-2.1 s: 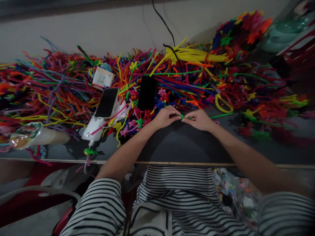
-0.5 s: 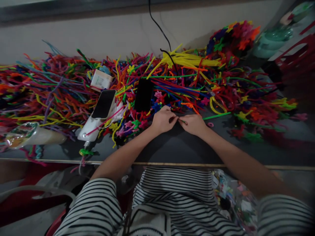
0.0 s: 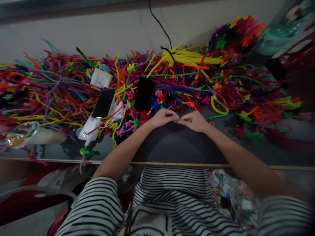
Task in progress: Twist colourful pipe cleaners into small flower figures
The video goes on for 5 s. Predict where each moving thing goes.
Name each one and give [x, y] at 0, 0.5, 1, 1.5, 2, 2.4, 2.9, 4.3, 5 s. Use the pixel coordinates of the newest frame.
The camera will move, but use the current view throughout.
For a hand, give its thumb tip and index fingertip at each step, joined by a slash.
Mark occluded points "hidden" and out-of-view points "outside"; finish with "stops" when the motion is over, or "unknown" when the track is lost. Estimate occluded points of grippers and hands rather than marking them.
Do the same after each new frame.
green pipe cleaner: [186, 121] [185, 118] [182, 115] [182, 117] [182, 115] [182, 117] [185, 118] [180, 117] [181, 117]
left hand: [181, 118]/[178, 121] [181, 116]/[178, 121] [179, 112]/[180, 113] [182, 119]/[183, 118] [181, 116]/[181, 115] [181, 116]/[178, 118] [180, 113]/[178, 116] [181, 113]/[183, 116] [181, 114]/[181, 114]

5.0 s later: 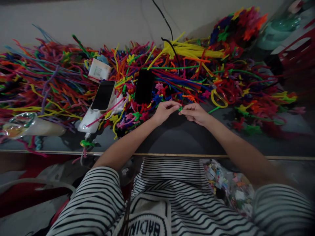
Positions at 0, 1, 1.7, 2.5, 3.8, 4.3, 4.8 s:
green pipe cleaner: [181, 109] [180, 112] [181, 109] [181, 107] [181, 110] [192, 103] [190, 105]
scissors with yellow and red handles: [220, 94] [220, 94] [220, 94] [220, 94] [220, 94] [229, 88] [241, 79]
left hand: [181, 106]/[181, 106] [181, 107]/[179, 111] [181, 106]/[179, 110] [181, 106]/[180, 109] [179, 109]/[182, 107] [173, 97]/[174, 99] [172, 96]/[172, 100]

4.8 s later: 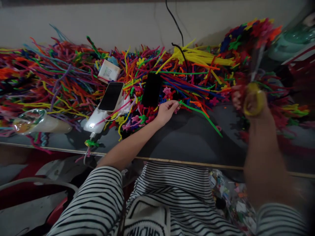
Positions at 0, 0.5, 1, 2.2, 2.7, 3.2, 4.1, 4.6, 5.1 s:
green pipe cleaner: [198, 111] [192, 114] [191, 113] [199, 109] [190, 112] [186, 109] [191, 113] [188, 111] [188, 119]
scissors with yellow and red handles: [253, 88] [201, 113] [200, 115] [222, 97] [227, 102] stops
left hand: [180, 101]/[180, 105] [182, 104]/[182, 109] [183, 105]/[182, 110] [183, 104]/[184, 103] [187, 111]/[190, 105] [188, 109]/[185, 112] [192, 116]/[189, 118] [189, 112]/[187, 117] [185, 115]/[190, 113]
right hand: [240, 90]/[228, 90] [195, 121]/[199, 115] [194, 122]/[196, 113] [222, 100]/[226, 100] [191, 114]/[187, 115] [192, 114]/[186, 111] [191, 111]/[188, 112] [189, 115]/[185, 112] [188, 118]/[189, 120]

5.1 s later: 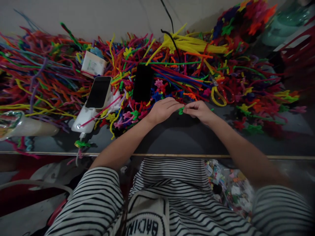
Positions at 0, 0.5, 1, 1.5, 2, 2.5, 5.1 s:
green pipe cleaner: [181, 111] [180, 115] [183, 106] [181, 112] [182, 109] [182, 107] [181, 104]
left hand: [178, 108]/[183, 105] [174, 112]/[178, 112] [183, 105]/[181, 109] [180, 111]/[180, 111] [183, 107]/[180, 111] [179, 102]/[179, 107] [179, 114]/[184, 111]
right hand: [181, 111]/[182, 113] [179, 115]/[180, 115] [185, 107]/[183, 108] [181, 111]/[181, 112] [183, 108]/[183, 110] [183, 107]/[182, 108] [182, 104]/[182, 106]

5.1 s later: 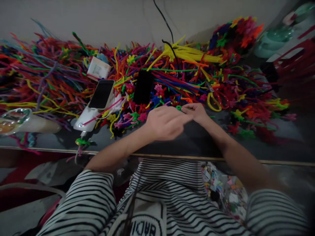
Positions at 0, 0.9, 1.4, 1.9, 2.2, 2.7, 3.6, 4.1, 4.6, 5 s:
green pipe cleaner: [179, 108] [181, 106] [179, 109] [177, 107] [178, 107] [183, 110] [179, 109] [177, 111] [179, 121] [184, 115]
left hand: [176, 117]/[180, 114] [179, 105]/[180, 107] [179, 105]/[180, 108] [176, 100]/[178, 105] [180, 105]/[179, 106] [181, 111]/[179, 113] [181, 110]/[178, 106] [177, 107]/[180, 107] [175, 118]/[179, 119] [177, 115]/[174, 117]
right hand: [180, 108]/[180, 110] [181, 107]/[180, 107] [180, 108]/[179, 110] [180, 108]/[179, 109] [181, 107]/[180, 108] [187, 105]/[185, 104] [180, 110]/[179, 116] [179, 112]/[178, 114] [178, 120]/[178, 121] [180, 116]/[178, 116]

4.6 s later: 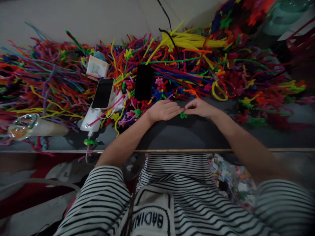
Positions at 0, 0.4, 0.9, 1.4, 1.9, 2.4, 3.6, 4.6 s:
green pipe cleaner: [184, 115] [187, 107] [187, 104] [184, 103] [185, 105] [183, 100] [185, 103] [183, 101]
left hand: [179, 111]/[183, 112] [181, 108]/[178, 111] [181, 102]/[179, 106] [178, 101]/[176, 105] [182, 105]/[176, 107] [179, 100]/[178, 99] [184, 103]/[181, 108] [178, 100]/[178, 102]
right hand: [182, 113]/[182, 114] [183, 109]/[182, 109] [183, 103]/[181, 103] [180, 104]/[179, 103] [183, 104]/[181, 104] [183, 100]/[185, 101] [184, 103]/[184, 103] [183, 103]/[181, 103]

